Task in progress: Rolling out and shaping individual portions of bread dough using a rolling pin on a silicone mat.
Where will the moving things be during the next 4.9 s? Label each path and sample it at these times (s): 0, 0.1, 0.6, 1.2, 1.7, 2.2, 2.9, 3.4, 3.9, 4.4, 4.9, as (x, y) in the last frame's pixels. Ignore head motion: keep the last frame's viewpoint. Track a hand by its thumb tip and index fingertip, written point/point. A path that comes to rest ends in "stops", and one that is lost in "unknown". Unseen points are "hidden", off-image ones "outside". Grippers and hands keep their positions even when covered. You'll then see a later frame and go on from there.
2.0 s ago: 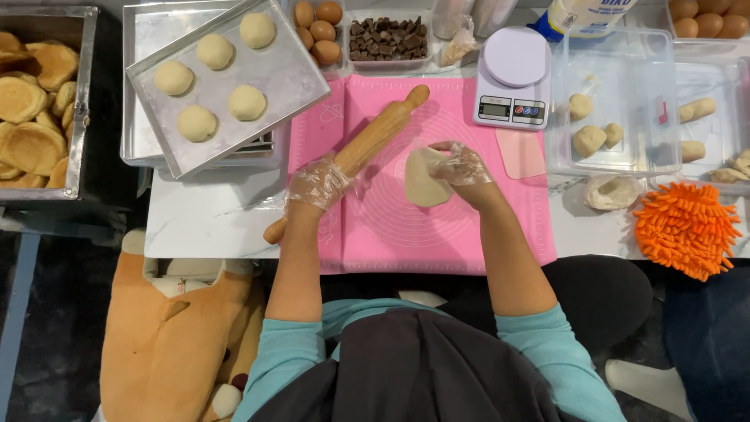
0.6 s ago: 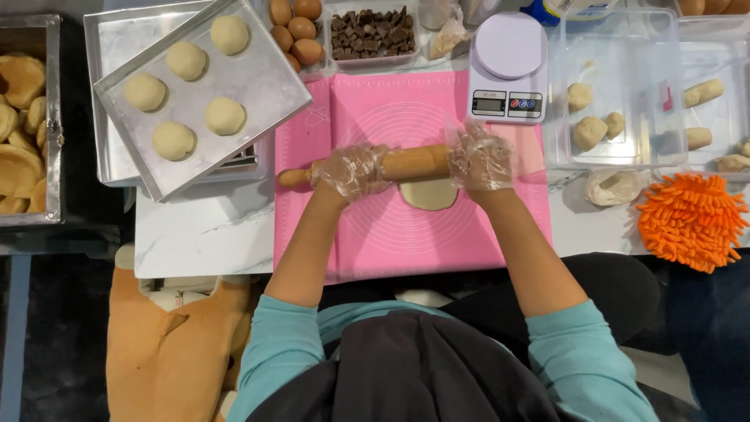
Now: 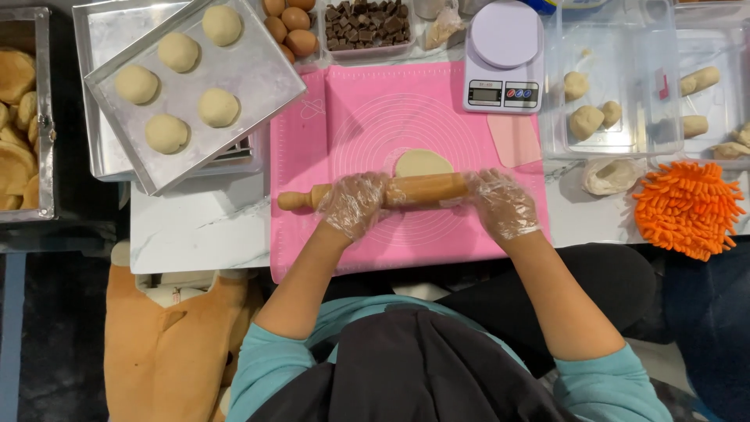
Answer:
wooden rolling pin: (391, 192) (392, 198) (355, 153) (341, 153) (344, 148) (384, 158) (380, 171) (381, 194) (363, 147) (327, 138) (377, 163)
portion of bread dough: (423, 176) (423, 176) (422, 182) (482, 133) (421, 174) (421, 174) (421, 174) (421, 174) (416, 184) (412, 165) (419, 173)
left hand: (390, 215)/(380, 182) (390, 219)/(379, 186) (372, 181)/(347, 149) (353, 173)/(331, 139) (363, 177)/(348, 137) (378, 190)/(378, 148) (381, 196)/(374, 157) (370, 210)/(365, 183) (349, 184)/(340, 153) (321, 173)/(305, 153) (373, 188)/(364, 157)
right hand: (467, 198)/(472, 174) (469, 205)/(478, 181) (447, 170)/(456, 152) (474, 144)/(478, 152) (458, 173)/(463, 145) (464, 145)/(469, 127) (465, 199)/(445, 177) (456, 212)/(469, 201) (428, 167)/(441, 161) (416, 160)/(426, 132) (471, 117)/(484, 113)

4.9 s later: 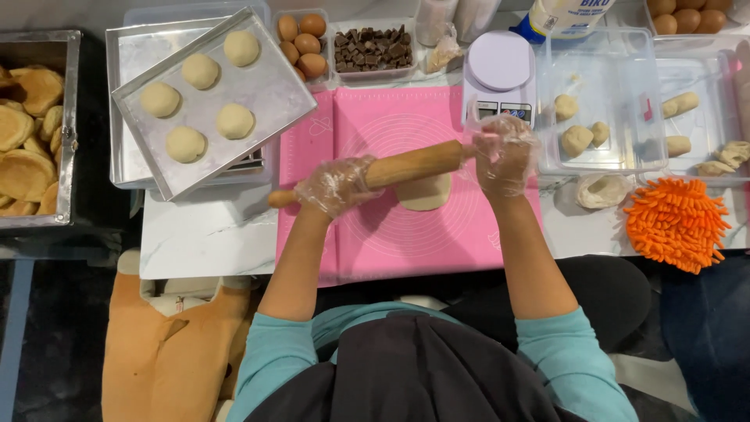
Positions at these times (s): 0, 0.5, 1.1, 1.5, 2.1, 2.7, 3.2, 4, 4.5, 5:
wooden rolling pin: (382, 172) (388, 169) (392, 203) (374, 172) (335, 160) (383, 167) (386, 182) (374, 172) (339, 158) (357, 168)
left hand: (378, 196)/(370, 166) (388, 191)/(380, 164) (384, 232)/(382, 195) (372, 216)/(365, 181) (341, 189)/(315, 151) (382, 193)/(374, 157) (388, 207)/(384, 174) (381, 209)/(372, 166) (340, 188)/(320, 157) (352, 194)/(342, 158)
right hand: (470, 131)/(482, 128) (444, 158)/(448, 132) (459, 225)/(453, 199) (490, 171)/(481, 158) (414, 176)/(421, 166) (451, 127)/(457, 114) (448, 166)/(443, 149) (467, 167)/(470, 158) (412, 180)/(415, 161) (483, 185)/(466, 175)

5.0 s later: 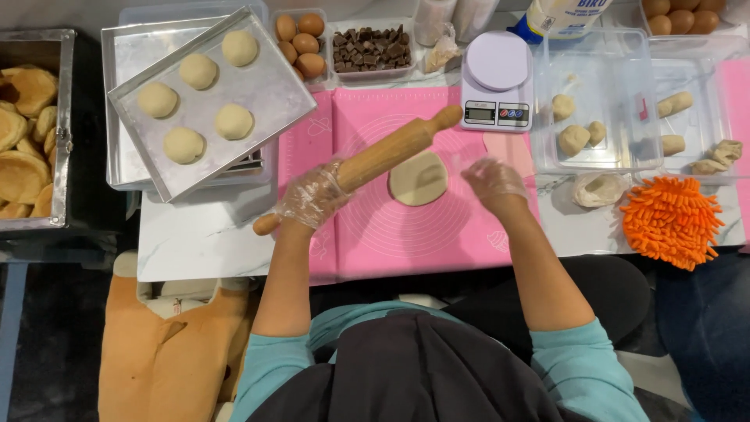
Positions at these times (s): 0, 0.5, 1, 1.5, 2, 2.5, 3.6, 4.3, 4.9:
wooden rolling pin: (359, 170) (387, 165) (395, 189) (394, 198) (340, 165) (335, 171) (327, 169) stops
left hand: (354, 196)/(343, 160) (386, 186)/(381, 156) (390, 221)/(383, 186) (382, 225)/(374, 191) (347, 189)/(322, 167) (339, 187)/(323, 168) (431, 209)/(411, 162) (432, 206)/(411, 161) (366, 54)/(356, 50)
right hand: (483, 186)/(465, 176) (442, 144)/(442, 128) (465, 198)/(452, 170) (514, 165)/(514, 164) (394, 213)/(414, 156) (391, 206)/(401, 157) (410, 186)/(410, 155) (422, 200)/(437, 164) (407, 215)/(408, 177)

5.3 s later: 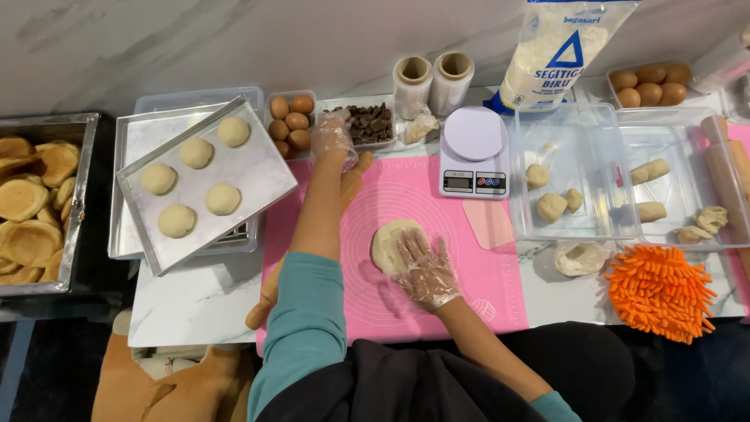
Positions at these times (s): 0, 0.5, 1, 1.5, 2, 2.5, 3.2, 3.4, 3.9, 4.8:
left hand: (343, 132)/(347, 128) (348, 139)/(344, 136) (349, 122)/(349, 122) (351, 139)/(347, 143) (360, 151)/(362, 145) (344, 120)/(340, 122) (353, 148)/(340, 124) (357, 148)/(342, 124) (365, 154)/(351, 139) (357, 122)/(362, 114)
right hand: (391, 281)/(397, 243) (393, 280)/(399, 244) (393, 279)/(398, 245) (397, 272)/(410, 237) stops

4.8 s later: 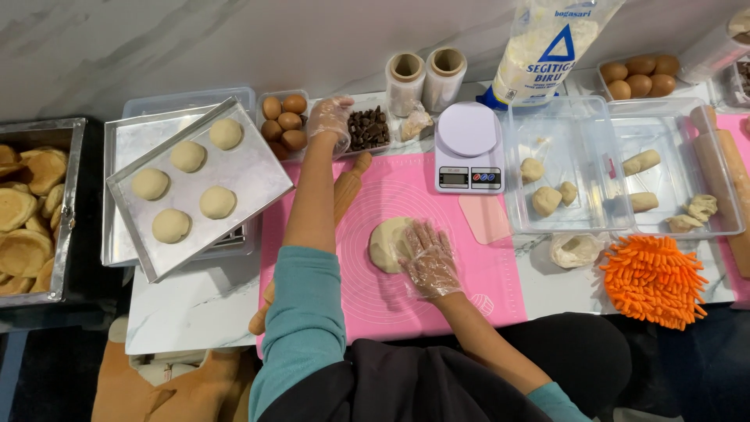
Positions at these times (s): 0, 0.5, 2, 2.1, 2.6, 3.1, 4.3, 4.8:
left hand: (348, 115)/(353, 106) (349, 127)/(357, 124) (351, 132)/(355, 125) (352, 133)/(355, 128) (358, 119)/(356, 116) (349, 119)/(352, 119) (399, 241)/(397, 237) (379, 236)/(376, 232)
right hand: (396, 263)/(405, 231) (396, 263)/(404, 230) (394, 262)/(403, 229) (394, 262)/(403, 230) (395, 262)/(404, 230) (395, 263)/(404, 231) (441, 230)/(435, 230) (423, 246)/(427, 237)

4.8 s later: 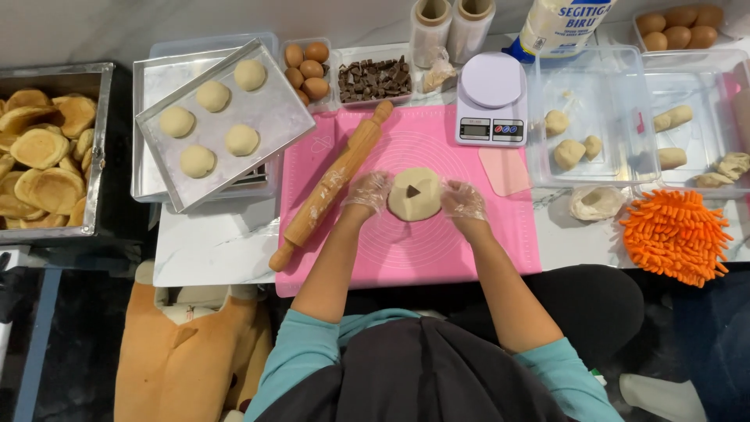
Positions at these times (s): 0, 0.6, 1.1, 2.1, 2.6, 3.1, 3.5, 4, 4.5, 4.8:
portion of bread dough: (415, 195) (418, 194) (420, 194) (422, 195) (424, 200) (424, 205) (426, 213) (427, 215) (416, 197) (424, 204)
left hand: (395, 185)/(392, 182) (409, 189)/(403, 180) (394, 189)/(401, 197) (400, 179)/(430, 169) (413, 178)/(434, 175) (418, 184)/(442, 176) (419, 183)/(439, 194) (416, 180)/(442, 177) (411, 178)/(432, 174) (425, 187)/(441, 185)
right hand: (439, 195)/(443, 188) (429, 186)/(439, 181) (408, 208)/(424, 208) (424, 205)/(432, 192) (429, 209)/(431, 203) (426, 204)/(428, 199) (430, 201)/(429, 193) (426, 195)/(432, 190) (414, 211)/(433, 207) (423, 207)/(432, 202)

